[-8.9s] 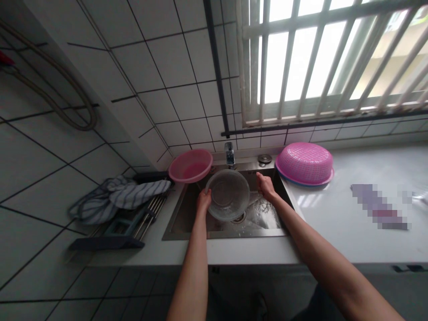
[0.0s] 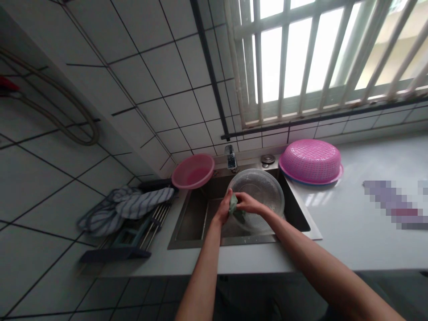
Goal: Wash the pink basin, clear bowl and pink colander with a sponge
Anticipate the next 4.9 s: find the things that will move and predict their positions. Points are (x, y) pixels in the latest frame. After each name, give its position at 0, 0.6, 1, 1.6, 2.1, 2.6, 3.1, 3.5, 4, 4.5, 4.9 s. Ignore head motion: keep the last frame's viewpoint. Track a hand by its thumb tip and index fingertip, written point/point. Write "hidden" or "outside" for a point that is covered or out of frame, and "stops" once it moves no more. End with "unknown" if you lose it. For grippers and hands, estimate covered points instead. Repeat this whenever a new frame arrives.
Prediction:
clear plastic bowl: (256, 200) (258, 192) (258, 197) (252, 190) (261, 198) (261, 198) (258, 203) (258, 199) (264, 202) (261, 201) (256, 199)
green sponge cloth: (235, 206) (243, 189) (238, 197) (238, 206) (247, 183) (253, 180) (238, 197) (239, 204) (249, 185) (249, 183) (236, 197)
left hand: (231, 188)/(240, 191) (240, 194)/(236, 186) (236, 192)/(243, 193) (236, 192)/(239, 190) (244, 197)/(241, 188) (246, 198)/(241, 186) (235, 191)/(238, 188) (237, 192)/(239, 186) (239, 193)/(241, 187) (238, 192)/(240, 186) (235, 191)/(237, 186)
right hand: (233, 208)/(232, 206) (240, 188)/(240, 186) (235, 195)/(234, 193) (233, 204)/(233, 203) (246, 180)/(246, 180) (250, 176)/(250, 176) (236, 194)/(236, 194) (237, 205)/(237, 202) (248, 181)/(247, 181) (251, 180)/(250, 178) (236, 194)/(235, 193)

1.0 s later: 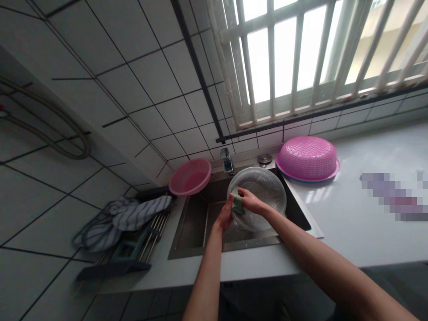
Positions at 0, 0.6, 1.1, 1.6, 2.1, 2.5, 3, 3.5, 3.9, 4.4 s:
clear plastic bowl: (257, 199) (251, 192) (260, 200) (260, 199) (258, 204) (257, 201) (263, 203) (261, 203) (255, 201) (254, 199)
green sponge cloth: (237, 201) (237, 209) (245, 185) (251, 181) (237, 200) (239, 207) (247, 187) (247, 185) (235, 200) (237, 212)
left hand: (235, 195)/(242, 195) (235, 195)/(238, 193) (243, 200)/(240, 190) (245, 201)/(239, 189) (233, 195)/(237, 191) (235, 196)/(237, 189) (238, 196)/(240, 190) (236, 195)/(238, 188) (233, 195)/(236, 188) (235, 196)/(232, 189)
right hand: (234, 199)/(233, 196) (232, 208)/(233, 206) (244, 183)/(244, 182) (248, 178)/(248, 178) (235, 197)/(235, 197) (237, 208)/(237, 205) (246, 183)/(245, 183) (249, 181)/(248, 180) (234, 198)/(234, 196) (232, 209)/(232, 207)

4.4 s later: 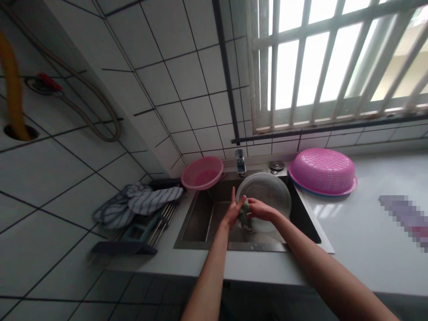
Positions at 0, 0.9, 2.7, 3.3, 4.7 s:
green sponge cloth: (245, 212) (248, 204) (246, 202) (248, 195) (255, 187)
left hand: (246, 196)/(242, 189) (256, 211)/(252, 199) unknown
right hand: (241, 208)/(240, 206) (244, 205)/(243, 203) (243, 199)/(242, 199) (248, 193)/(247, 193) (253, 187)/(253, 187)

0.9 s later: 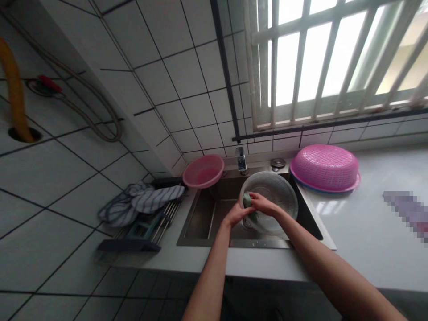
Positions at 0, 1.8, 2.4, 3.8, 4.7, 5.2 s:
green sponge cloth: (248, 202) (246, 200) (248, 193) (255, 185) (257, 188) (248, 194)
right hand: (244, 203)/(243, 201) (243, 197)/(242, 197) (247, 191)/(247, 191) (252, 185)/(253, 185) (257, 182)/(254, 185) (247, 194)/(246, 194)

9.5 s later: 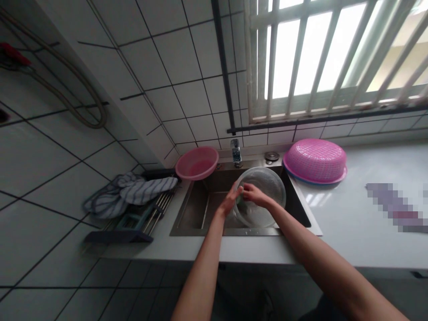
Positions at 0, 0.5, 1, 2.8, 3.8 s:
green sponge cloth: (241, 196) (241, 196) (241, 191) (244, 184) (243, 185)
right hand: (239, 193)/(238, 191) (239, 194)/(240, 193) (240, 191)/(239, 190) (244, 181)/(242, 181) (242, 183)/(242, 181)

